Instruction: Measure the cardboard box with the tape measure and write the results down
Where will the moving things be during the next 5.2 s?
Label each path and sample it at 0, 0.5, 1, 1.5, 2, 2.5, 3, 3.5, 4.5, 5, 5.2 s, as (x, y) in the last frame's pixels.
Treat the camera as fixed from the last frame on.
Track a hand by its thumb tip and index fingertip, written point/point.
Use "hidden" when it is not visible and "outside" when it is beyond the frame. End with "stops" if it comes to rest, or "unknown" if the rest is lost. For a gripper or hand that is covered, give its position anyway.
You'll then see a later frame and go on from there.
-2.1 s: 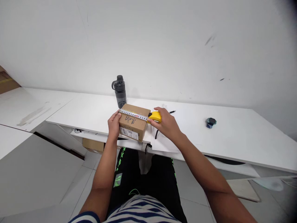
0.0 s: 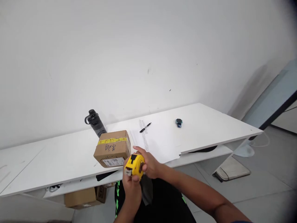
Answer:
yellow tape measure: (135, 166) (140, 129) (135, 125) (138, 128) (139, 129) (139, 130) (141, 131) (139, 131) stops
black pen: (145, 128) (147, 127) (145, 128) (157, 125) (153, 126) stops
left hand: (134, 174)/(133, 159) (140, 129)/(141, 130) (136, 125)/(133, 122) (135, 126)/(132, 128) (134, 126)/(134, 124) (133, 127)/(135, 123) (135, 128)/(137, 124) (134, 128)/(136, 125) stops
right hand: (144, 169)/(133, 146) (152, 126)/(149, 124) (151, 126)/(150, 127) (151, 122)/(150, 127) (146, 128)/(149, 132) stops

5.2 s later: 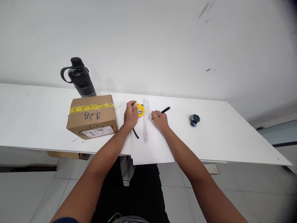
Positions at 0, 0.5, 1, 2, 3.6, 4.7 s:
yellow tape measure: (140, 110) (140, 110) (140, 110) (89, 165) (82, 110) (90, 107)
small cardboard box with yellow tape and white label: (92, 116) (92, 116) (92, 116) (92, 116) hidden (107, 119)
black pen: (161, 113) (162, 114) (153, 109) (141, 129) stops
left hand: (134, 105)/(135, 102) (135, 105)/(135, 102) (135, 105)/(135, 103) (49, 169)/(65, 138) unknown

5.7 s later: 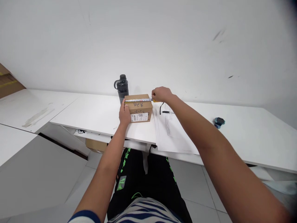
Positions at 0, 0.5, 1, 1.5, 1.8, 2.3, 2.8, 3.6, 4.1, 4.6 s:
yellow tape measure: (157, 100) (156, 106) (163, 98) (156, 97) (141, 98) (143, 96) (140, 96) (134, 96) (145, 104) (150, 107)
right hand: (154, 98)/(153, 98) (152, 103)/(152, 101) (160, 96)/(160, 91) (153, 95)/(153, 90) (139, 96)/(138, 92) (140, 101)/(140, 92) (138, 99)/(139, 88) (132, 99)/(133, 89) (143, 107)/(145, 98) (147, 111)/(149, 98)

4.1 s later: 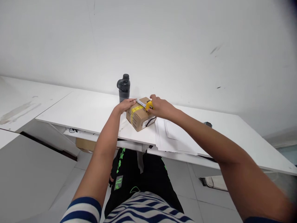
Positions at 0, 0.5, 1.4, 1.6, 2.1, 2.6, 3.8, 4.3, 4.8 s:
yellow tape measure: (149, 106) (155, 109) (125, 103) (123, 107) (120, 106) (126, 106) (125, 102) (177, 126) (166, 108)
small cardboard box with yellow tape and white label: (141, 115) (141, 113) (125, 123) (129, 123) (130, 123) (131, 123) (127, 111) stops
black pen: (175, 117) (175, 117) (175, 117) (175, 117) (175, 117) (175, 117) (175, 117) (175, 117) (174, 111)
left hand: (137, 102)/(137, 100) (136, 101)/(137, 100) (108, 118)/(107, 115) (115, 113)/(114, 108) (123, 116)/(120, 106) (122, 115)/(114, 105) (122, 110)/(101, 101) (181, 126)/(168, 114) (168, 109)/(159, 107)
right hand: (148, 109)/(149, 100) (153, 113)/(154, 101) (122, 105)/(122, 95) (121, 111)/(117, 102) (119, 110)/(114, 90) (127, 111)/(120, 99) (125, 108)/(125, 89) (183, 128)/(179, 117) (177, 115)/(175, 114)

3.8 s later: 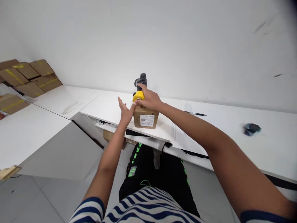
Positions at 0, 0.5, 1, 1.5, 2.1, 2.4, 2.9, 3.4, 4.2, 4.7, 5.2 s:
yellow tape measure: (139, 97) (192, 121) (186, 104) (184, 107) (183, 107) (183, 108) (181, 108) (183, 109) (183, 109) (186, 109) (187, 109)
black pen: (196, 114) (196, 114) (198, 108) (202, 115) (207, 110) stops
left hand: (136, 104)/(120, 97) (196, 120)/(183, 108) (189, 105)/(178, 103) (187, 102)/(175, 103) (186, 102)/(175, 103) (186, 103)/(178, 102) (182, 102)/(178, 99) (183, 103)/(180, 99) (183, 103)/(182, 100) (188, 106)/(187, 99) (190, 106)/(191, 105)
right hand: (138, 102)/(139, 86) (198, 123)/(197, 112) (203, 112)/(200, 111) (201, 108)/(205, 108) (192, 113)/(194, 116) (192, 114)/(193, 116) (191, 115)/(192, 117) (192, 115)/(192, 117) stops

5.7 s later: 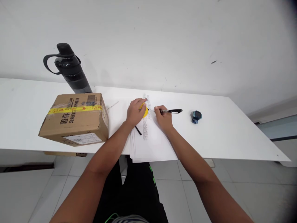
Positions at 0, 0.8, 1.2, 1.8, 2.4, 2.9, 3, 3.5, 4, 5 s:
yellow tape measure: (144, 110) (146, 110) (149, 111) (149, 110) (149, 111) (148, 111) (148, 111) (145, 113) (137, 125) (28, 122)
small cardboard box with yellow tape and white label: (76, 119) (76, 119) (76, 119) (76, 119) (76, 119) (76, 119) (76, 119) (76, 119) (76, 119) (87, 138)
black pen: (169, 111) (163, 108) (163, 108) (163, 108) (163, 108) (163, 108) (163, 108) (163, 108) hidden hidden
left hand: (145, 104)/(148, 100) (149, 107)/(152, 103) (152, 112)/(155, 100) (151, 111)/(153, 100) (152, 112)/(153, 101) (152, 112)/(151, 105) (152, 112)/(151, 105) (148, 114)/(145, 106) (144, 128)/(140, 122) (50, 135)/(43, 120)
right hand: (156, 108)/(156, 111) (159, 103)/(156, 102) (154, 106)/(153, 105) (155, 105)/(154, 105) (154, 106)/(154, 105) (154, 106)/(153, 107) (154, 106)/(152, 107) (149, 108)/(148, 110) (141, 122)/(140, 113) (23, 135)/(31, 117)

